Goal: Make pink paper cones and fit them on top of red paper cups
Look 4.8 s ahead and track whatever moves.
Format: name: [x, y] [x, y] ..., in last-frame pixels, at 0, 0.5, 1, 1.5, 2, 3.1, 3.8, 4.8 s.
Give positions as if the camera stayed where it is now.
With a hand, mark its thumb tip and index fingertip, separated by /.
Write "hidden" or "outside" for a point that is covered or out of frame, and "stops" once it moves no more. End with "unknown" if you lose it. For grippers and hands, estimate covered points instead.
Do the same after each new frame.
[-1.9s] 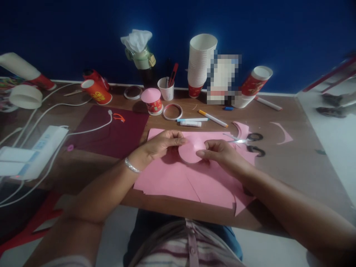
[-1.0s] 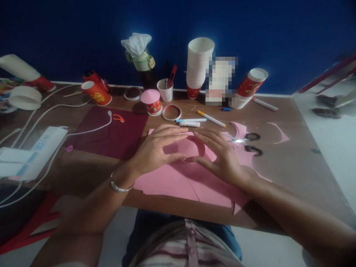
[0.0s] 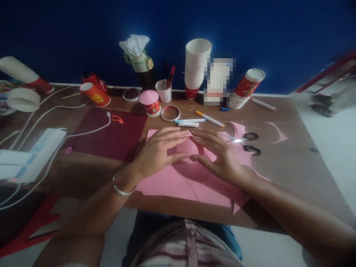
left hand: [191, 158]/[194, 136] [187, 139]/[178, 148] [187, 147]/[178, 151] [187, 149]/[177, 151] [186, 136]/[178, 147] [191, 147]/[179, 151] [191, 156]/[180, 153] [196, 160]/[196, 137]
right hand: [191, 156]/[186, 137] [188, 158]/[186, 137] [191, 159]/[189, 134] [201, 142]/[197, 131] [201, 135]/[198, 130] [191, 158]/[187, 139] [187, 162]/[186, 137] [194, 157]/[190, 137]

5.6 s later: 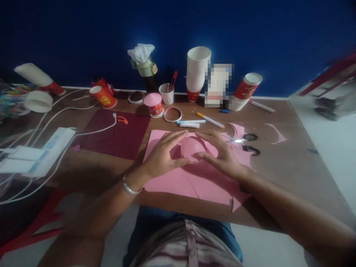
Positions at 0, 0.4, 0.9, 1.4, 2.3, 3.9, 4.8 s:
pink paper cone: [192, 148] [193, 147] [194, 149] [190, 149] [189, 147] [151, 110] [154, 110]
red paper cup with gold emblem: hidden [182, 156] [182, 156] [181, 155] [178, 155] [154, 121] [156, 121]
thin tape roll: [172, 114] [172, 114] [172, 114] [172, 114] [172, 114] [172, 114] [172, 105]
left hand: [192, 162]/[190, 133] [196, 161]/[194, 140] [200, 160]/[197, 144] [196, 158]/[199, 143] [196, 160]/[194, 140] [159, 122]/[151, 110] [162, 123]/[154, 111]
right hand: [195, 155]/[192, 134] [189, 160]/[187, 132] [184, 160]/[182, 132] [181, 156]/[175, 146] [197, 136]/[196, 124] unknown

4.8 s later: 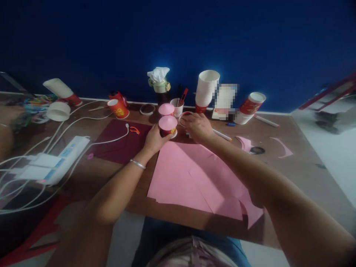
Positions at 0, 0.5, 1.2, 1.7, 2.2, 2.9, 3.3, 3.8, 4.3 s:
pink paper cone: [167, 122] [182, 118] [187, 111] stops
red paper cup with gold emblem: [169, 133] [182, 128] [187, 121] stops
thin tape roll: [185, 119] [216, 142] [215, 148] [212, 146] [221, 144] [233, 145] [201, 168] [195, 168] [196, 168]
pink paper sheet with cutouts: [196, 178] [196, 178] [196, 178] [196, 178] [196, 178] [206, 177] [202, 177] [199, 177] [199, 175]
left hand: [173, 134]/[166, 122] [184, 131]/[177, 124] [182, 129]/[191, 124] [185, 141]/[186, 140] [192, 171]/[195, 170] [196, 166]/[193, 167] [188, 159]/[191, 156] [189, 157]/[191, 151] [189, 152]/[192, 147]
right hand: [188, 126]/[184, 127] [217, 151]/[216, 156] [218, 156]/[215, 161] [217, 155]/[214, 159] [225, 153]/[221, 157] [236, 158]/[231, 158] [213, 180]/[209, 180] [205, 179]/[205, 181] [215, 167]/[209, 167]

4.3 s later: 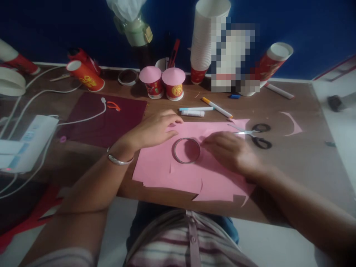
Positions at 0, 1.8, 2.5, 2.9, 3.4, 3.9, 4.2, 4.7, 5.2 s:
thin tape roll: [186, 151] [186, 150] [184, 147] [183, 150] [181, 150] [183, 147] [185, 140] [184, 137] [186, 137]
left hand: [178, 133]/[183, 126] [185, 163]/[194, 141] [185, 158]/[190, 137] [178, 155]/[187, 132] [173, 161]/[186, 131] [177, 158]/[187, 134] [178, 156]/[187, 130] [180, 148]/[187, 122] [182, 147]/[190, 119]

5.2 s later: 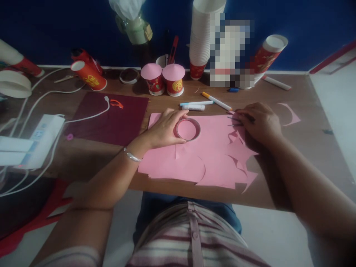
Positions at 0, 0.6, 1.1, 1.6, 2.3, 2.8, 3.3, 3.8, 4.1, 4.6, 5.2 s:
thin tape roll: [187, 129] [186, 131] [186, 131] [187, 131] [187, 131] [187, 130] [186, 130] [206, 148] stops
left hand: [184, 140]/[191, 112] [184, 143]/[190, 115] [184, 142]/[191, 118] [184, 143]/[191, 123] [184, 143]/[192, 122] [184, 143]/[191, 122] [183, 141]/[189, 122] [200, 158]/[208, 138] [201, 159]/[209, 138] [201, 161]/[209, 140] [190, 153]/[202, 132]
right hand: [239, 115]/[235, 114] [240, 114]/[236, 113] [223, 132]/[212, 127] [217, 133]/[208, 129] stops

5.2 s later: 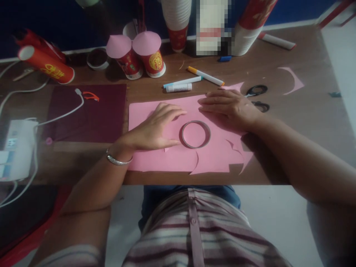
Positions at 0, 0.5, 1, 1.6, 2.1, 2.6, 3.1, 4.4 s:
thin tape roll: [195, 134] [187, 124] [174, 116] stops
left hand: [179, 141]/[189, 115] [185, 141]/[190, 109] [173, 131]/[173, 99] [175, 135]/[177, 104] [157, 109]/[158, 95] [170, 128]/[174, 106] [172, 137]/[174, 103] [159, 105]/[158, 103]
right hand: [207, 114]/[198, 112] [207, 114]/[198, 111] [207, 113]/[197, 111] [209, 114]/[197, 110] [207, 113]/[196, 110] [208, 113]/[197, 109] [208, 112]/[198, 107] [227, 92]/[219, 91]

